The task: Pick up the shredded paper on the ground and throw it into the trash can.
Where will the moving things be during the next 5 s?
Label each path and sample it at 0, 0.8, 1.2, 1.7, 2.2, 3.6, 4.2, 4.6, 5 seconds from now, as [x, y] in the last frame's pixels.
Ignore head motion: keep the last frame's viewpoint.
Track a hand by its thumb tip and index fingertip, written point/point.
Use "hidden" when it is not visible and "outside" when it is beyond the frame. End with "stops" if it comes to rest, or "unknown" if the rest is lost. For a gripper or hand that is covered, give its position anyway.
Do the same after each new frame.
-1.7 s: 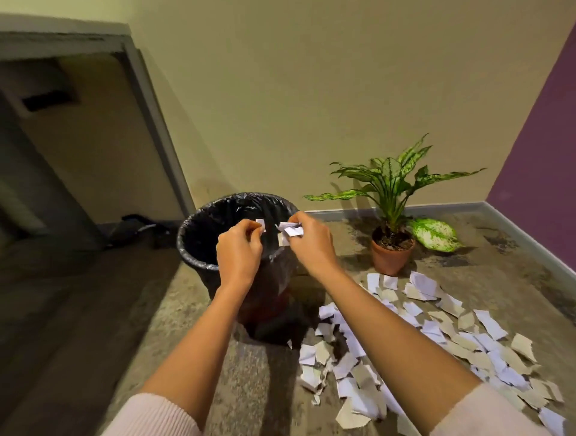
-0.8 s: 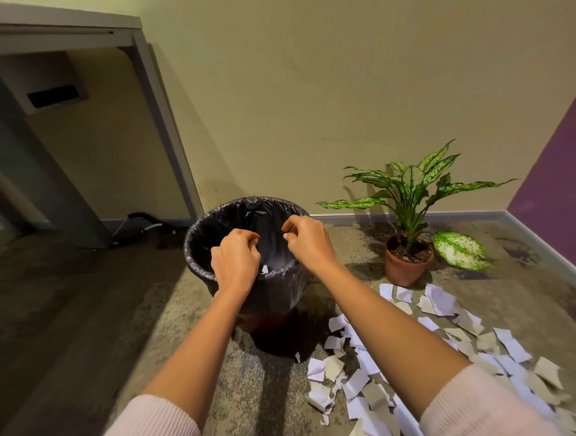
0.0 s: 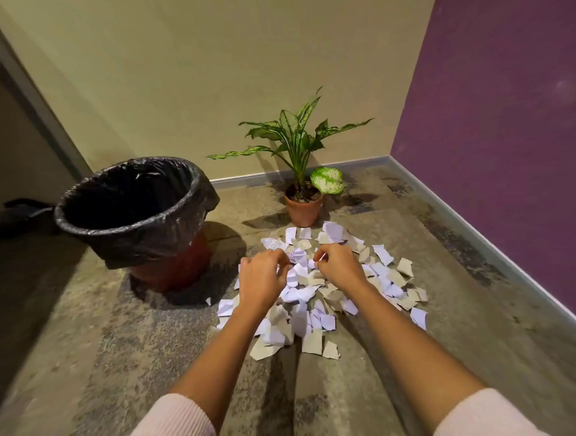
handful of torn paper: [272, 335] [272, 335] [272, 335] [272, 335] [280, 328] [278, 338] [218, 251] [153, 170] [128, 193]
handful of torn paper: [312, 325] [312, 325] [312, 325] [312, 325] [312, 325] [299, 321] [253, 232] [185, 164] [149, 176]
left hand: [287, 264]/[287, 263] [354, 353]/[352, 347] [360, 349]/[358, 347] [360, 354]/[355, 349] [286, 318]/[285, 316] [264, 332]/[271, 326] [211, 252]/[215, 250] [143, 173]/[141, 166] [111, 186]/[114, 172]
right hand: [321, 262]/[314, 263] [404, 372]/[399, 368] [398, 356]/[395, 359] [387, 341]/[386, 344] [324, 318]/[318, 322] [298, 335]/[297, 322] [250, 246]/[251, 243] [181, 172]/[180, 163] [147, 181]/[145, 165]

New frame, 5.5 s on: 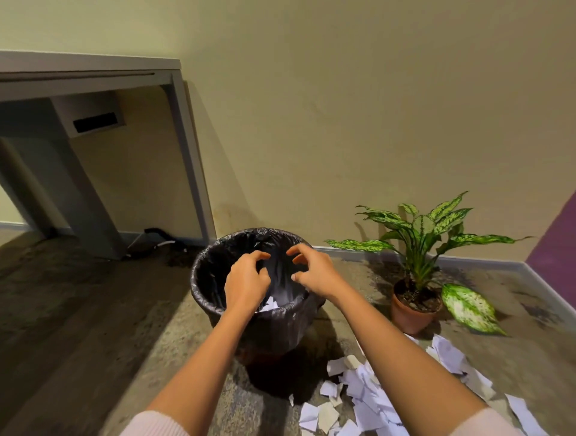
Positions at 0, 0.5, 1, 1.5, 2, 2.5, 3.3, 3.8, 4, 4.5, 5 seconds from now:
handful of torn paper: hidden outside outside outside outside outside [323, 434] [317, 426] [325, 423] [345, 407] [357, 398]
handful of torn paper: hidden [379, 407] [379, 407] [379, 407] [379, 407] [379, 407] [379, 407] [379, 407] [370, 394] stops
left hand: [265, 267]/[270, 253] [338, 341]/[342, 313] outside outside outside outside outside/[312, 435] outside/[296, 400] outside/[310, 391] outside/[338, 361] [363, 420]/[361, 389]
right hand: [295, 277]/[289, 254] [372, 351]/[367, 327] outside outside outside outside outside outside/[340, 417] [352, 434]/[356, 402] [379, 435]/[391, 366] [373, 428]/[370, 382]

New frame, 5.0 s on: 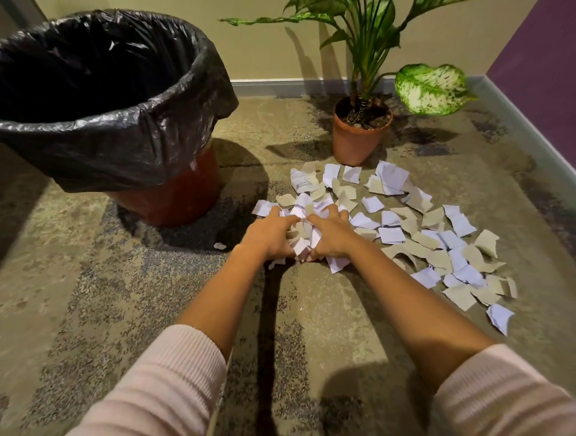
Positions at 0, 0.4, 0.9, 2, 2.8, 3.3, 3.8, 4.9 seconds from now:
handful of torn paper: [293, 236] [298, 243] [286, 210] [118, 100] hidden hidden hidden hidden
handful of torn paper: [312, 232] [322, 245] [336, 204] outside hidden hidden hidden hidden
handful of torn paper: hidden hidden hidden hidden hidden [300, 255] [300, 255] [360, 261]
left hand: [297, 252]/[295, 225] [291, 251]/[286, 252] [279, 216]/[272, 216] [122, 55]/[91, 31] [63, 31]/[67, 10] [248, 4]/outside [332, 207]/[325, 179] [396, 287]/[350, 237]
right hand: [308, 257]/[306, 218] [329, 247]/[330, 243] [348, 211]/[343, 205] outside [88, 25]/[105, 6] [317, 60]/[307, 54] [392, 197]/[393, 193] [413, 271]/[420, 228]

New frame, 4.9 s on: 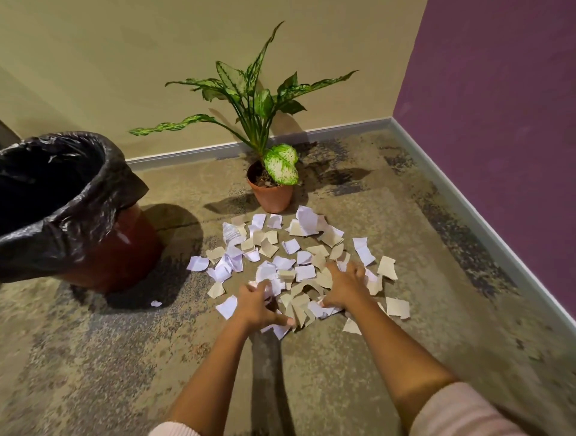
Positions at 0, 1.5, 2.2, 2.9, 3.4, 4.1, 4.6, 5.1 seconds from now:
handful of torn paper: [273, 301] [274, 280] [272, 266] [233, 253] [117, 159] [31, 198] hidden hidden
handful of torn paper: [317, 292] [298, 271] [301, 261] [311, 242] [188, 180] [19, 117] hidden hidden
left hand: [295, 323]/[266, 280] [285, 308]/[281, 249] [267, 274]/[272, 270] [228, 249]/[237, 238] [110, 152]/[112, 139] [30, 180]/[0, 159] outside [54, 155]/[38, 136]
right hand: [322, 303]/[329, 263] [302, 300]/[296, 248] [308, 269]/[300, 257] [311, 241]/[306, 232] [205, 190]/[199, 181] [60, 134]/[46, 123] outside [56, 138]/[54, 124]

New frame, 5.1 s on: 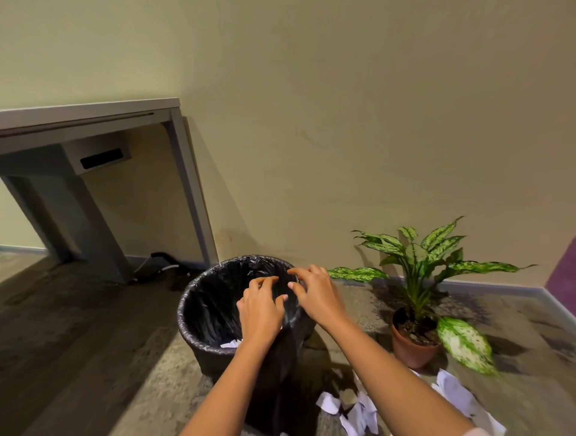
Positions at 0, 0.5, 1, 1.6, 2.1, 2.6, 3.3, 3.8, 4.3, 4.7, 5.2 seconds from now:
left hand: [287, 293]/[278, 275] [389, 355]/[386, 327] outside outside outside outside outside outside outside outside outside
right hand: [293, 282]/[291, 269] [393, 339]/[390, 326] outside outside outside outside outside outside outside outside outside

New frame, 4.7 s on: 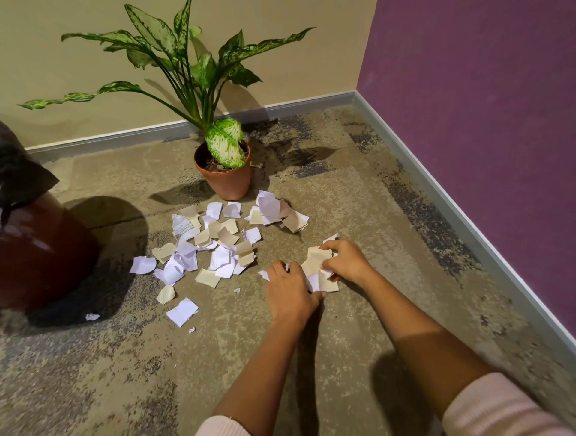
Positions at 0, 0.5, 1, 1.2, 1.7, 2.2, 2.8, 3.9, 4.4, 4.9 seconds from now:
handful of torn paper: [306, 281] [287, 276] [218, 268] [165, 245] outside hidden hidden hidden hidden hidden
handful of beige and white paper: [320, 263] [310, 260] [276, 242] [237, 229] [9, 182] outside outside hidden hidden hidden
tiny white paper scrap: [192, 330] [192, 330] [192, 330] [192, 330] [192, 330] [192, 330] [192, 330] [192, 330] [183, 366] [177, 360]
left hand: [323, 289]/[296, 270] [280, 276]/[278, 278] [224, 261]/[220, 270] [180, 235]/[180, 242] outside outside outside [154, 301]/[152, 299] [183, 371]/[170, 355] [175, 357]/[169, 356]
right hand: [326, 267]/[319, 250] [315, 265]/[314, 247] [286, 245]/[283, 229] [252, 234]/[247, 219] [50, 189]/[44, 168] outside outside [190, 272]/[182, 274] [205, 326]/[202, 323] [189, 331]/[191, 329]

